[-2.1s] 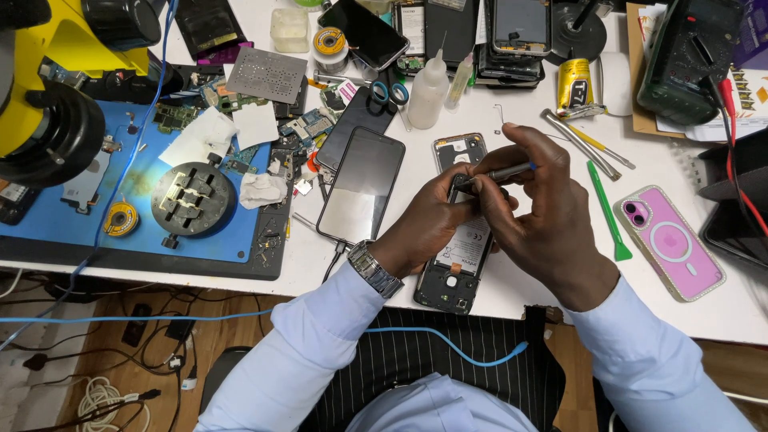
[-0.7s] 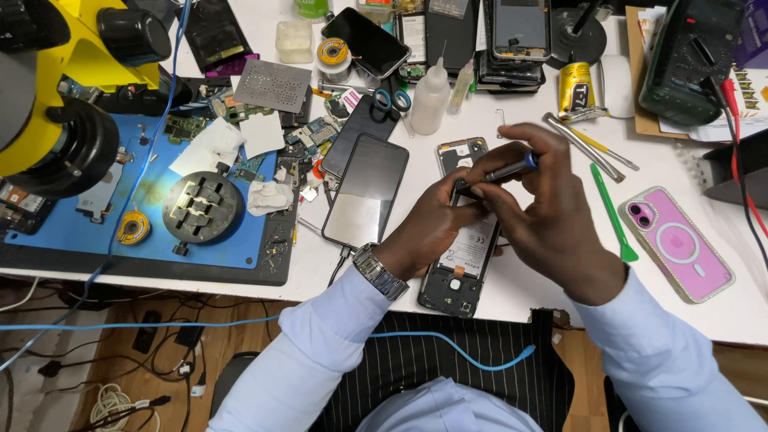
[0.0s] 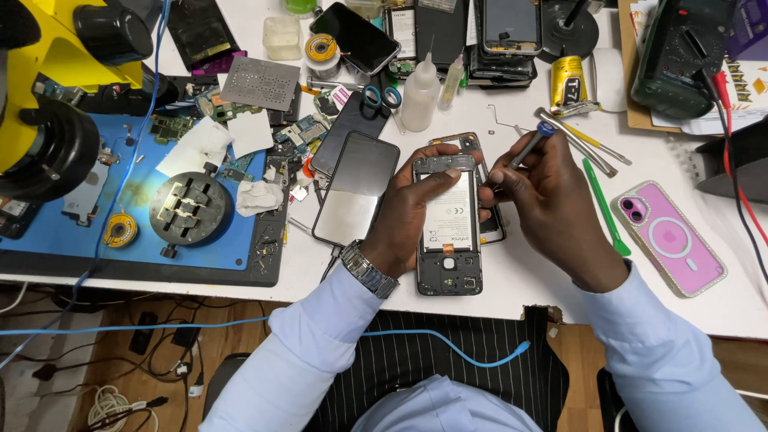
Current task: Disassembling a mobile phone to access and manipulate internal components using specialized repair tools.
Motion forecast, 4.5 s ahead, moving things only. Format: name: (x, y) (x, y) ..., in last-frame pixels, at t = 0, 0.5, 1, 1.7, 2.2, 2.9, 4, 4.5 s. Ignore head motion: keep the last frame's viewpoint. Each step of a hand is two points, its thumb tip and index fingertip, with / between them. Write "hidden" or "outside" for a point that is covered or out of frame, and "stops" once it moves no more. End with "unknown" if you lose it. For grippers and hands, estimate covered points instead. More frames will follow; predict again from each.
opened black phone with white battery: (448, 224) (453, 234) (454, 238) (462, 265) (460, 266) (459, 267) (458, 251) (461, 256)
precision screwdriver with blue cap: (522, 154) (559, 147) (568, 145) stops
long metal tweezers: hidden (544, 171) (538, 156) (549, 125) (518, 144) (519, 145) (569, 121) (532, 140)
left hand: (457, 176)/(458, 153) (471, 196)/(474, 167) (477, 201)/(479, 174) (501, 237)/(512, 218) (502, 239)/(515, 221) (501, 238)/(514, 222) (493, 211)/(497, 192) (497, 224)/(503, 204)
right hand: (500, 171)/(515, 159) (569, 146)/(588, 144) (564, 170)/(564, 170) (526, 158)/(546, 116) (509, 163)/(517, 137) (513, 163)/(517, 136) (538, 158)/(567, 118) (524, 163)/(531, 124)

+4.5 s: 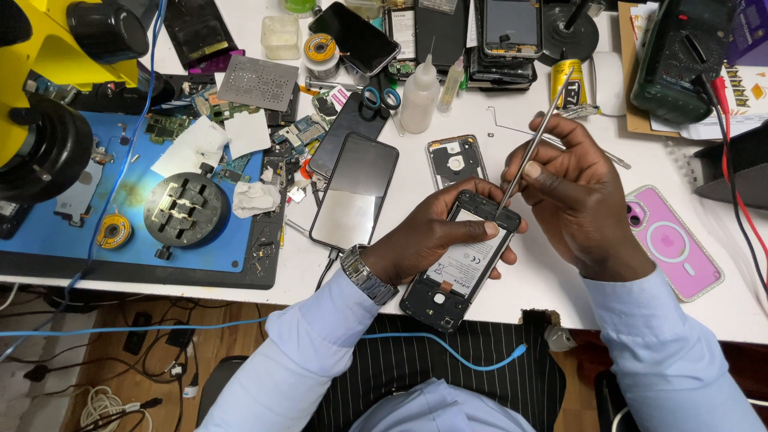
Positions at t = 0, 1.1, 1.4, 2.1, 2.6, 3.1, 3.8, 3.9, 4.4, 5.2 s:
opened black phone with white battery: (461, 262) (451, 237) (447, 237) (447, 236) (465, 244) (465, 246) (459, 246) stops
precision screwdriver with blue cap: (568, 150) (568, 150) (568, 150) (568, 150) (568, 150) (568, 150) (568, 150) (568, 150) (568, 150) (552, 143)
long metal tweezers: (533, 145) (574, 222) (542, 250) (543, 248) (515, 205) (515, 223) (509, 230) (508, 231) (533, 230) (570, 227)
left hand: (497, 230)/(503, 210) (470, 187)/(474, 159) (463, 183)/(473, 155) (463, 180)/(474, 152) (509, 211)/(507, 181) (497, 218)/(500, 182) (485, 227)/(498, 180) (483, 224)/(495, 181) (470, 202)/(482, 167) (470, 203)/(477, 169)
right hand: (524, 168)/(532, 129) (517, 200)/(547, 211) (503, 213)/(518, 235) (499, 221)/(515, 240) (510, 196)/(502, 174) (502, 204)/(500, 183) (499, 206)/(497, 201) (500, 206)/(498, 201) (512, 210)/(514, 189) (558, 150)/(562, 141)

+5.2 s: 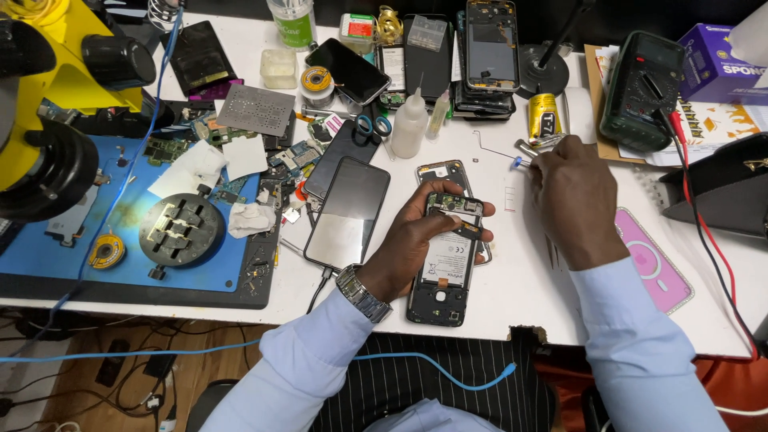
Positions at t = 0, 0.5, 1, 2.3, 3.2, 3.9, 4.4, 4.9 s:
opened black phone with white battery: (445, 259) (445, 260) (443, 266) (446, 255) (440, 241) (442, 255) (447, 260) (446, 251)
precision screwdriver with blue cap: (532, 168) (505, 202) (501, 212) (538, 188) (516, 181) (492, 183) stops
long metal tweezers: (551, 244) (551, 244) (551, 244) hidden hidden (531, 200) (526, 198) (540, 200)
small green circuit board: (455, 204) (454, 204) (456, 209) (451, 199) (433, 184) (444, 198) (450, 200) (451, 193)
left hand: (459, 221)/(465, 190) (458, 217)/(462, 195) (467, 230)/(473, 197) (455, 214)/(457, 191) (438, 203)/(441, 173) (454, 214)/(453, 180) (460, 218)/(459, 187) (462, 218)/(459, 188)
right hand: (538, 174)/(541, 166) (490, 206)/(516, 172) (483, 213)/(502, 202) (500, 200)/(561, 136) (501, 194)/(518, 171) (562, 186)/(561, 178) (543, 181)/(550, 183) (630, 285)/(671, 317)

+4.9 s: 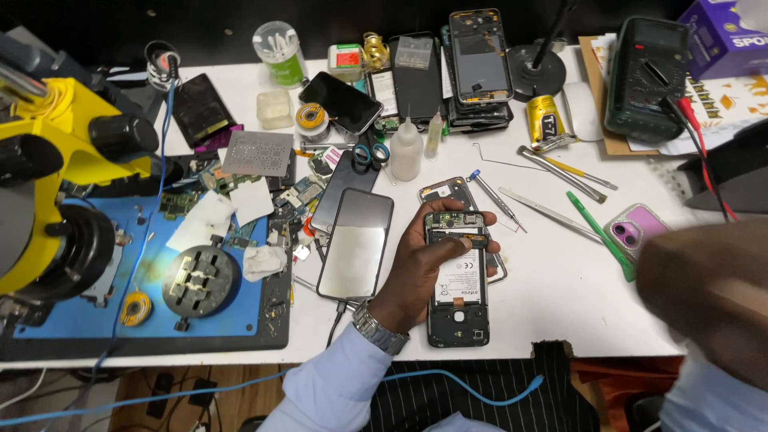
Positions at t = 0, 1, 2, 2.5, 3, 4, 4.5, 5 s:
long metal tweezers: (548, 212) (548, 212) (542, 212) (536, 204) (529, 191) (576, 166) (529, 211) (525, 209)
left hand: (469, 244)/(463, 213) (476, 248)/(472, 209) (441, 221)/(457, 213) (441, 225)/(458, 213) (444, 229)/(460, 210) (444, 221)/(457, 219) (439, 230)/(456, 209) (437, 232)/(458, 209)
right hand: (655, 296)/(703, 327) (461, 244)/(448, 240) (565, 228)/(560, 210) (564, 212)/(553, 202) (524, 237)/(498, 232) (547, 180)/(553, 164) (512, 212)/(514, 210) (511, 212)/(511, 212)

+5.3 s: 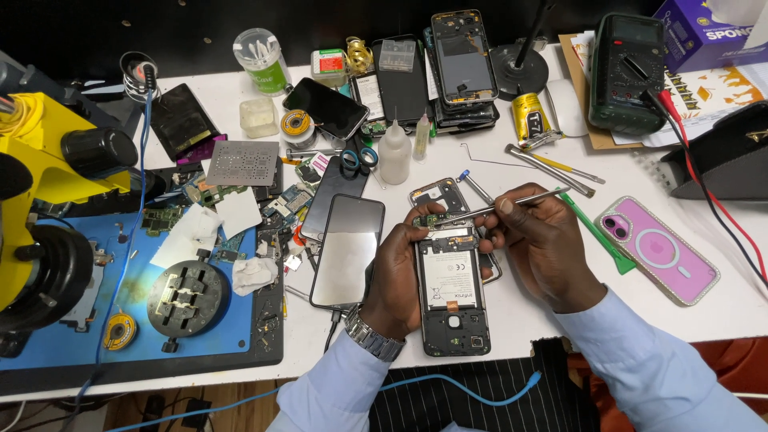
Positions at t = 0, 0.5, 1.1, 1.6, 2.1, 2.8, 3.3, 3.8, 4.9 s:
opened black phone with white battery: (451, 284) (457, 296) (456, 293) (448, 243) (463, 243) (459, 251) (447, 256) (443, 254) (469, 223)
phone rear frame: (452, 223) (452, 223) (452, 223) (452, 223) (473, 242) (470, 247) (447, 250) (444, 248) (473, 216)
long metal tweezers: (504, 206) (539, 198) (519, 196) (517, 192) (508, 198) (505, 195) (508, 193) (497, 202) (565, 178)
small green circuit board: (445, 222) (462, 208) (482, 192) (491, 187) (487, 194) (483, 193) (487, 193) (478, 203) (533, 168)
left hand: (428, 236)/(446, 209) (451, 239)/(465, 221) (460, 254)/(460, 213) (425, 202)/(409, 172) (447, 203)/(440, 177) (503, 235)/(446, 200) (478, 275)/(458, 216) (467, 267)/(437, 225) (498, 245)/(484, 192)
right hand: (496, 201)/(496, 204) (514, 195)/(499, 204) (501, 202)/(500, 194) (512, 195)/(510, 191) (506, 206)/(501, 200) (505, 203)/(502, 200) (507, 201)/(503, 200) (502, 211)/(496, 207) (547, 179)/(541, 179)

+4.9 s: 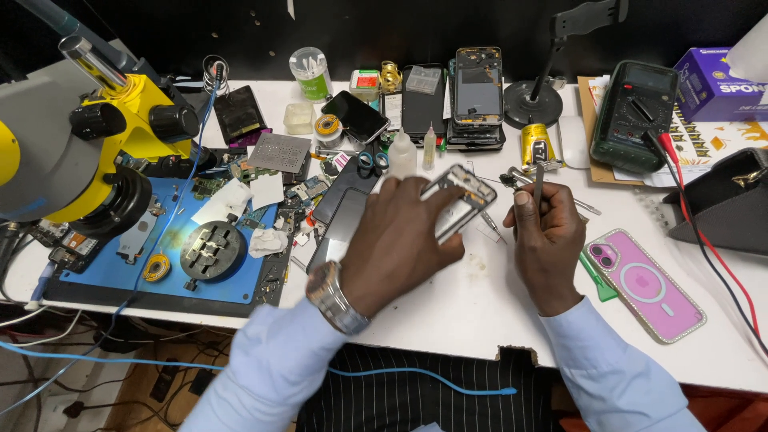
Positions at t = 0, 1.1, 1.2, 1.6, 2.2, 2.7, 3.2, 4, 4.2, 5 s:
opened black phone with white battery: (439, 214) (426, 101) stops
phone rear frame: (445, 210) (428, 101) stops
long metal tweezers: (538, 192) (518, 199) (518, 199) (509, 201) (507, 202) (479, 187) (491, 177) (485, 180) (487, 181) (446, 101)
small green circuit board: (512, 181) (491, 190) (491, 190) (482, 195) (474, 198) (458, 187) (463, 193) (462, 196) (464, 198) (457, 199)
left hand: (460, 235)/(459, 192) (436, 100)/(426, 82) (435, 95)/(424, 78) (446, 101)/(425, 76) (461, 204)/(465, 175) (447, 184)/(456, 182) (458, 201)/(460, 183) (453, 196)/(461, 194) (454, 198)/(461, 197) (446, 202)/(460, 193)
right hand: (522, 191)/(519, 192) (506, 201)/(505, 205) (505, 202)/(504, 206) (498, 206)/(498, 206) (488, 204)/(488, 203) (465, 190)/(462, 190) (476, 185)/(472, 187) (468, 198)/(467, 200) (470, 201)/(470, 203) (441, 108)/(445, 113)

